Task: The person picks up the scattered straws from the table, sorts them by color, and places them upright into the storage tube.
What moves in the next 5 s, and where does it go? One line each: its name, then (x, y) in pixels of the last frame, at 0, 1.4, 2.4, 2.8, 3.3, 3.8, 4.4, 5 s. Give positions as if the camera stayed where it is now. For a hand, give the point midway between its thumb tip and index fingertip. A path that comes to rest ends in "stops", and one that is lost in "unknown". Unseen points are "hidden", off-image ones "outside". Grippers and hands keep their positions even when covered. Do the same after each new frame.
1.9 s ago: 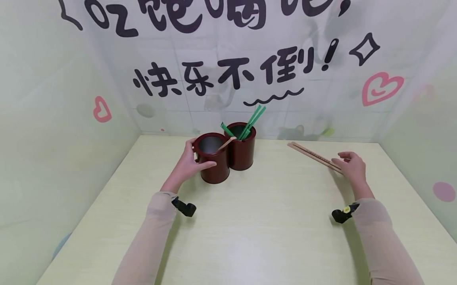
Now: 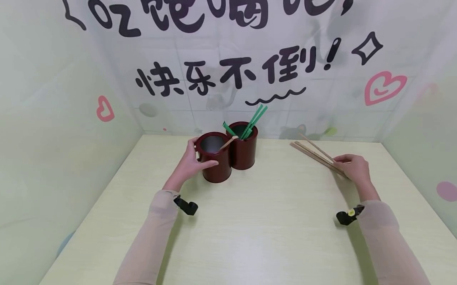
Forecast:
brown paper-wrapped straw: (326, 154) (282, 118) (253, 96) (255, 87) (227, 142) stops
right hand: (327, 161) (273, 139) (239, 121) (228, 112) (220, 114) (253, 114) (293, 127) (318, 143)

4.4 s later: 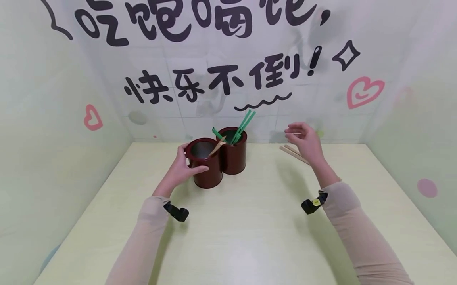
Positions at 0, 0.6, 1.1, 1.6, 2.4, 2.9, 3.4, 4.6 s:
brown paper-wrapped straw: (298, 153) (298, 153) (298, 153) (305, 161) (303, 156) (297, 153) (289, 149) (257, 111)
right hand: (280, 130) (305, 145) (310, 157) (306, 168) (303, 162) (296, 160) (288, 156) (244, 123)

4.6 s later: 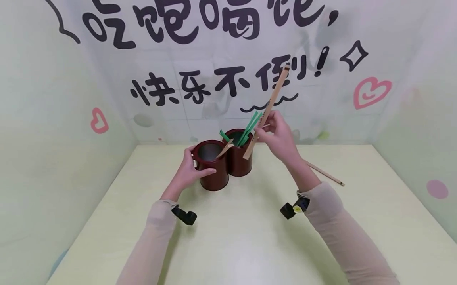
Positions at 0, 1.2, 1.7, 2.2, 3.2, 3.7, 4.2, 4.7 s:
brown paper-wrapped straw: (266, 112) (226, 140) (226, 147) stops
brown paper-wrapped straw: (316, 169) (316, 169) (316, 169) (316, 169) (315, 165) (310, 164) (304, 146) (298, 122)
right hand: (252, 124) (222, 125) (244, 122) (278, 129) (307, 167) (302, 167) (293, 150) (281, 132)

